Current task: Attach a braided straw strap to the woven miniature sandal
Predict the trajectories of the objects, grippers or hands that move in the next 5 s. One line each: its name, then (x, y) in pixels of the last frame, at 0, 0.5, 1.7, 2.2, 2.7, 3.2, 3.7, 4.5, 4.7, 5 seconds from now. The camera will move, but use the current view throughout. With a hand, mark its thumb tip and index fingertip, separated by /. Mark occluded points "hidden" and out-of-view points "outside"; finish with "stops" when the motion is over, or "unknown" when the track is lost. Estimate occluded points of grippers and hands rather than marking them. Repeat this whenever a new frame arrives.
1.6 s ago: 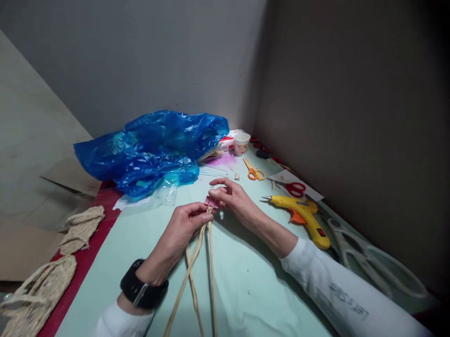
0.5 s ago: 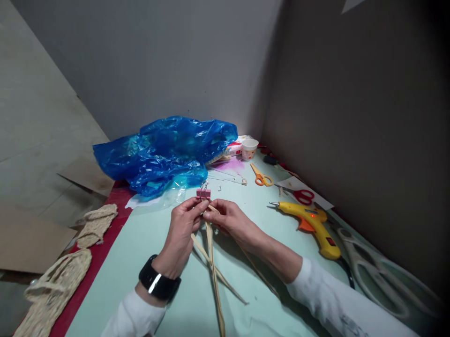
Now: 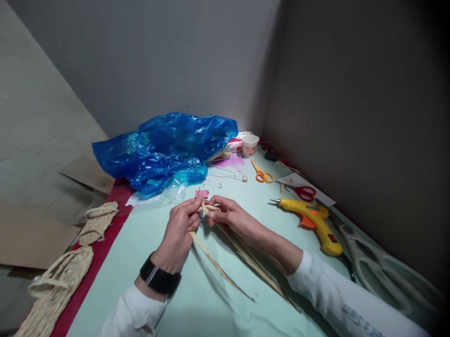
straw braid strands with pink binder clip: (206, 211) (207, 207) (203, 208) (200, 212) (198, 210) (207, 216) (208, 216) (216, 202) stops
right hand: (205, 215)/(211, 214) (208, 210)/(211, 205) (214, 228)/(203, 217) (208, 236)/(202, 234) (203, 218)/(204, 229) (206, 214)/(211, 214) (210, 206)/(213, 213) (211, 201)/(221, 214) stops

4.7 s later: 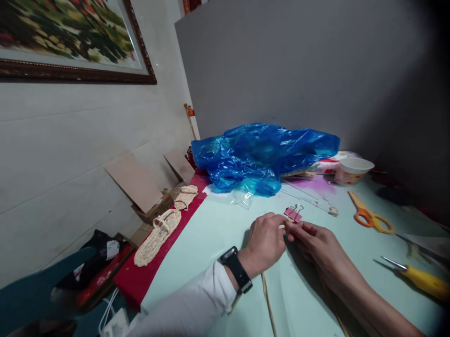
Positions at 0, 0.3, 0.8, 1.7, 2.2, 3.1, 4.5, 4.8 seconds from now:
straw braid strands with pink binder clip: (289, 223) (291, 222) (289, 221) (318, 231) (289, 235) (284, 232) (272, 226) (269, 230)
left hand: (282, 230)/(295, 227) (284, 232)/(295, 229) (281, 232)/(291, 231) (322, 265)/(327, 278) (295, 214)/(295, 218) (299, 227)/(293, 231) (282, 209)/(278, 218) (285, 208)/(281, 217)
right hand: (286, 220)/(291, 238) (287, 220)/(292, 235) (287, 219)/(291, 237) (312, 207)/(313, 218) (292, 224)/(298, 239) (287, 227)/(284, 233) (272, 252)/(265, 244) (285, 228)/(278, 222)

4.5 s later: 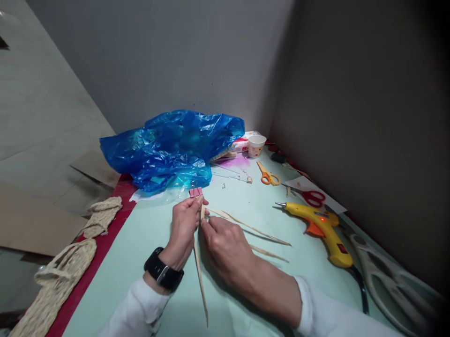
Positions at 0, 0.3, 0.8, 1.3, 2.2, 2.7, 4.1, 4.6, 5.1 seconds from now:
straw braid strands with pink binder clip: (203, 213) (199, 220) (207, 222) (218, 208) (228, 202) (208, 217) (211, 216) (210, 213) (205, 215)
left hand: (207, 194)/(208, 204) (210, 192)/(209, 201) (216, 191)/(217, 195) (216, 202)/(220, 210) (235, 224)/(245, 216) (211, 196)/(213, 197) (216, 201)/(214, 213) (216, 202)/(213, 211) (212, 199)/(208, 206)
right hand: (208, 238)/(201, 234) (211, 212)/(206, 208) (212, 208)/(213, 213) (219, 200)/(220, 210) (229, 192)/(230, 199) (206, 211)/(209, 219) (216, 212)/(215, 211) (215, 212)/(214, 220) (210, 234)/(200, 222)

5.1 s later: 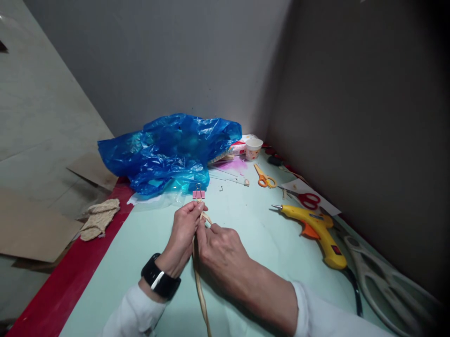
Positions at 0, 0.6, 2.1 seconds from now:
straw braid strands with pink binder clip: (202, 217) (216, 223) (214, 221)
left hand: (209, 201)/(206, 209) (223, 209)/(222, 219) (221, 212)/(221, 208)
right hand: (207, 236)/(198, 225) (216, 193)/(216, 196) (223, 192)/(220, 196)

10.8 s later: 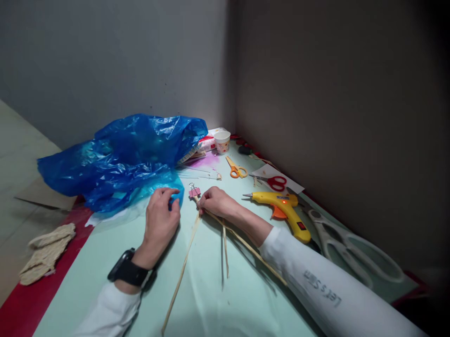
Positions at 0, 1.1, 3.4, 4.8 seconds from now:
left hand: (180, 199)/(184, 193) (178, 188)/(181, 183) (200, 213)/(193, 218) (195, 213)/(197, 222)
right hand: (193, 204)/(197, 207) (192, 205)/(196, 206) (194, 238)/(188, 233) (195, 209)/(202, 212)

